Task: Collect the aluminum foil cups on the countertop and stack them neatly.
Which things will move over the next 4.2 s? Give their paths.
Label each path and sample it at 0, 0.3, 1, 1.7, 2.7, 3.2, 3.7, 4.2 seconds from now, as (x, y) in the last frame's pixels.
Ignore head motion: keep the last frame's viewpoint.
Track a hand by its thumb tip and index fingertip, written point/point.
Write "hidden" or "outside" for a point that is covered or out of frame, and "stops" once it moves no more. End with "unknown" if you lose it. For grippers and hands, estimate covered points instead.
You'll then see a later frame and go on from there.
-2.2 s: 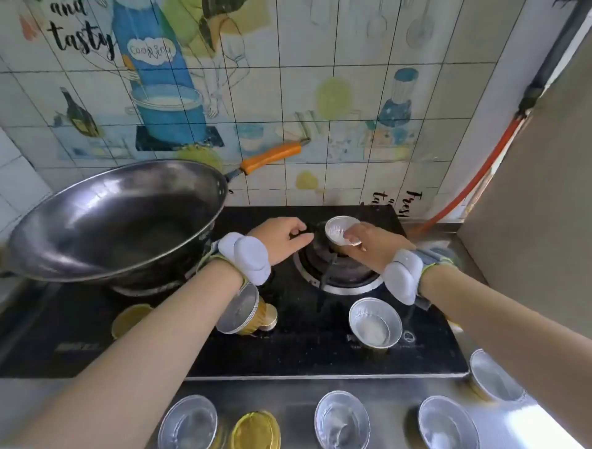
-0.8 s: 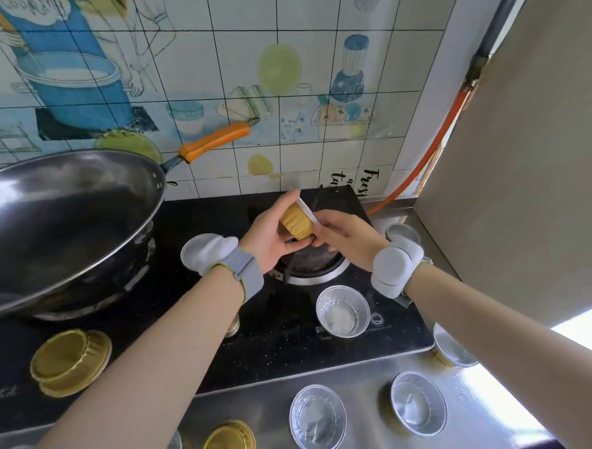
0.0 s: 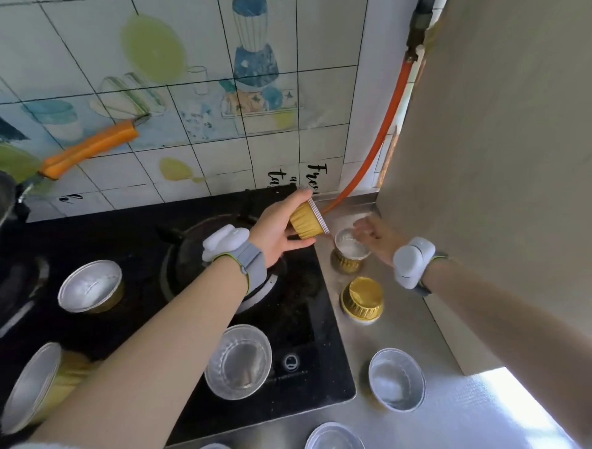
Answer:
gold foil cup: (309, 219) (322, 221) (326, 230) (325, 236) (324, 247) (323, 253) (320, 256) (321, 259)
gold foil cup: (351, 249) (350, 248) (355, 247) (339, 227) (337, 241) hidden hidden hidden
gold foil cup: (363, 299) (363, 299) (363, 299) (363, 299) (363, 299) (361, 297) (359, 285) (354, 295)
left hand: (315, 192)/(316, 201) (330, 195)/(330, 204) (336, 205)/(331, 214) (334, 208)/(336, 214) (336, 209)/(341, 222) (338, 219)/(329, 230) (335, 224)/(328, 236) (337, 226)/(331, 237)
right hand: (353, 232)/(353, 225) (343, 254)/(360, 222) (340, 255)/(364, 230) (337, 229)/(343, 210) (330, 238)/(326, 221) (349, 314)/(369, 275) (348, 301)/(372, 274) (344, 316)/(366, 271)

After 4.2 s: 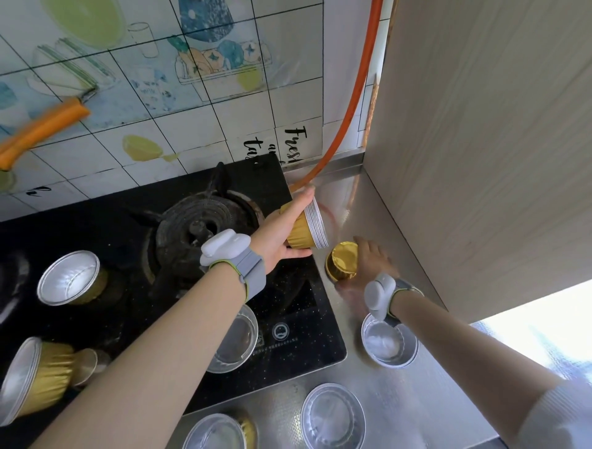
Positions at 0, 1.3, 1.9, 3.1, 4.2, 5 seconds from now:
gold foil cup: (302, 227) (301, 235) (308, 248) (310, 319) (318, 325) (309, 345)
gold foil cup: (343, 261) (332, 228) (330, 241) hidden hidden hidden
gold foil cup: (388, 340) (388, 340) (388, 340) (388, 340) (382, 323) (339, 324)
left hand: (314, 190)/(312, 203) (317, 199)/(303, 214) (318, 207)/(325, 219) (328, 289)/(330, 281) (335, 298)/(329, 293) (331, 310)/(343, 308)
right hand: (334, 282)/(355, 236) (325, 252)/(331, 180) (320, 233)/(314, 198) (347, 273)/(320, 265) (363, 341)/(391, 292) (323, 346)/(336, 296)

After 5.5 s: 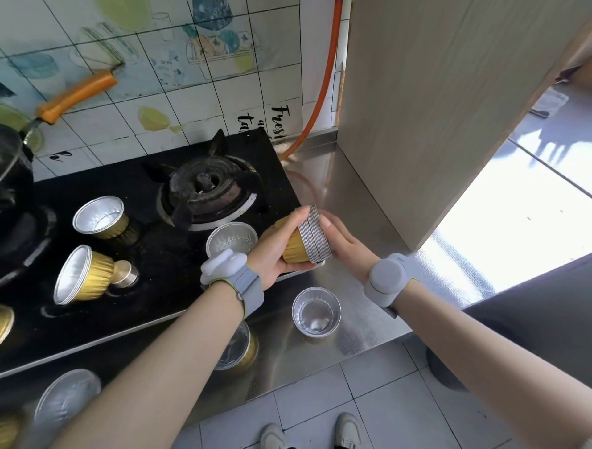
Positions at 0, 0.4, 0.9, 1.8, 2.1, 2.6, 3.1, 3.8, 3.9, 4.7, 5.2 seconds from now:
gold foil cup: (300, 241) (292, 244) (280, 258) (276, 267) (276, 271) (278, 273) (274, 281) (212, 286) (198, 286) (181, 285) (193, 286)
gold foil cup: (316, 312) (316, 312) (315, 313) (330, 257) (312, 254) (300, 266) (295, 273) hidden hidden hidden hidden
gold foil cup: (231, 241) (231, 241) (231, 241) (231, 241) (231, 241) (231, 241) (231, 241) (231, 241) (231, 241) (218, 243) (213, 264)
left hand: (310, 207)/(320, 213) (298, 212)/(311, 218) (284, 228)/(292, 232) (282, 234)/(287, 241) (283, 239)/(288, 243) (287, 240)/(293, 245) (280, 245)/(287, 249) (206, 251)/(225, 251) (190, 251)/(210, 252) (170, 253)/(191, 252) (182, 252)/(203, 252)
right hand: (314, 218)/(308, 211) (324, 214)/(315, 217) (326, 303)/(332, 287) (342, 254)/(353, 259) (320, 255)/(315, 252) (297, 249)/(296, 232) (282, 243)/(278, 226) (251, 241)/(249, 232) (245, 244)/(245, 237) (231, 256)/(230, 239) (207, 250)/(210, 235)

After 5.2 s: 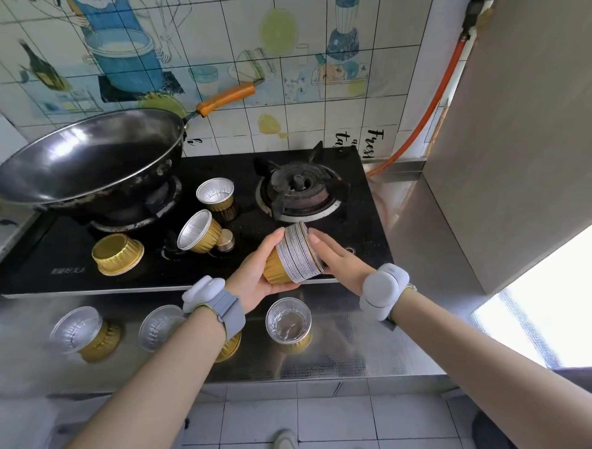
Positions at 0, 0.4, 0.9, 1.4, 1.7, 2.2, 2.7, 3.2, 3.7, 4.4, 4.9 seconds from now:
gold foil cup: (284, 261) (289, 262) (265, 273) (230, 302) (223, 315) (218, 336) (189, 340) (167, 334) (147, 316) (139, 322) (146, 319)
gold foil cup: (289, 321) (289, 321) (289, 321) (288, 321) (289, 316) (258, 296) (221, 312) (201, 309) hidden hidden hidden
gold foil cup: (228, 346) (228, 346) (228, 346) (228, 346) (228, 346) (228, 346) (228, 346) (228, 346) (228, 346) (215, 336) (208, 306)
left hand: (285, 231)/(298, 236) (292, 229)/(305, 231) (260, 242)/(272, 244) (224, 275)/(235, 275) (217, 287)/(229, 287) (207, 305)/(223, 303) (179, 309)/(206, 304) (159, 302)/(189, 294) (131, 290)/(159, 288) (140, 307)/(142, 294) (136, 292)/(159, 292)
right hand: (304, 234)/(303, 225) (304, 239)/(305, 224) (307, 267)/(304, 265) (296, 322)/(295, 322) (300, 320)/(295, 309) (272, 306)/(266, 291) (205, 309)/(216, 287) (172, 310)/(196, 281) (189, 295)/(207, 283) (207, 356)/(230, 311) (198, 326)/(223, 283)

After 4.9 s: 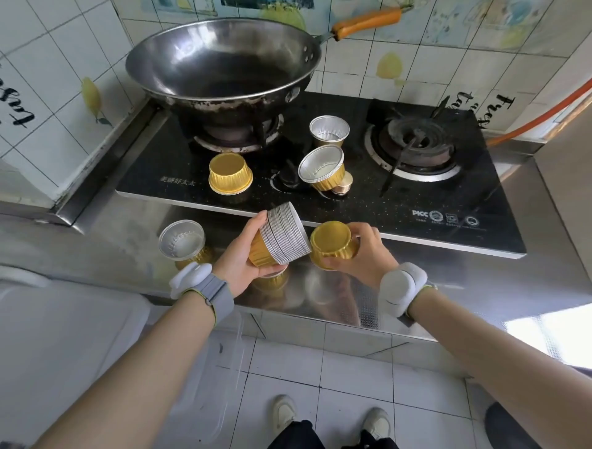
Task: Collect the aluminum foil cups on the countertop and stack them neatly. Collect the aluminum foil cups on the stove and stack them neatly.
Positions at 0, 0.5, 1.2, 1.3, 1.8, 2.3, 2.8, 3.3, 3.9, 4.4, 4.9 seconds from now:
gold foil cup: (273, 243) (292, 248) (333, 237) (343, 232) (400, 214) (444, 202) (464, 202) (483, 200) (493, 195) stops
gold foil cup: (332, 243) (326, 230) (358, 227) hidden hidden hidden hidden hidden hidden hidden hidden
left hand: (269, 214)/(281, 219) (290, 217)/(305, 225) (331, 207)/(343, 215) (342, 202)/(353, 209) (413, 185)/(404, 186) (439, 178)/(428, 182) (466, 181)/(441, 189) (475, 185)/(458, 192) (445, 197)/(428, 203) (387, 205)/(379, 211) (316, 200)/(315, 205)
right hand: (321, 261)/(341, 225) (322, 233)/(334, 197) (378, 211)/(365, 206) (388, 214)/(377, 216) (424, 218)/(401, 220) (475, 201)/(456, 200) (498, 188)/(477, 199) (523, 186)/(500, 196) (524, 206)/(502, 217) (464, 229)/(446, 242) (383, 207)/(373, 220)

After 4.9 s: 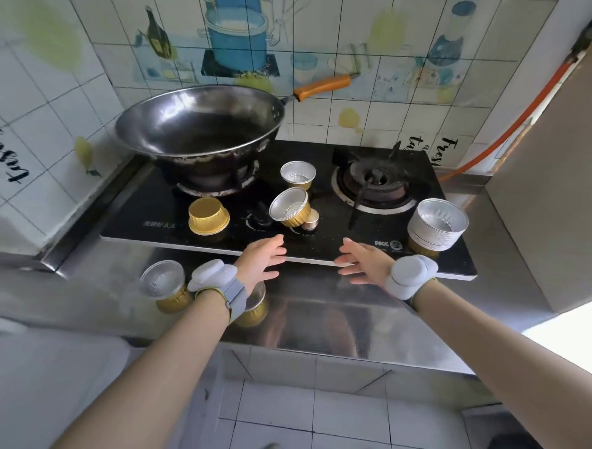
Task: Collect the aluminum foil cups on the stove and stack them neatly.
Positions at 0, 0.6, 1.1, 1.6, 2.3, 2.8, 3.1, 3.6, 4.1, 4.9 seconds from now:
gold foil cup: (290, 207) (291, 207) (292, 209) (271, 211) (275, 195) (273, 195) (272, 194) (270, 198) (270, 203) (236, 208)
gold foil cup: (298, 175) (298, 175) (298, 175) (298, 175) (299, 174) (303, 176) (297, 167) (287, 183) (282, 195) (248, 203)
left hand: (284, 237)/(286, 241) (256, 223)/(262, 229) (256, 215)/(262, 221) (255, 194)/(280, 203) (265, 174)/(273, 184) (263, 174)/(268, 185) (262, 174)/(266, 184) (263, 176)/(268, 187) (263, 178)/(268, 191) (230, 183)/(242, 195)
right hand: (343, 240)/(338, 252) (291, 203)/(313, 204) (304, 213)/(301, 211) (287, 210)/(278, 209) (308, 190)/(300, 185) (311, 186)/(298, 182) (304, 171)/(310, 163) (296, 184)/(301, 187) (287, 186)/(280, 168) (228, 218)/(239, 179)

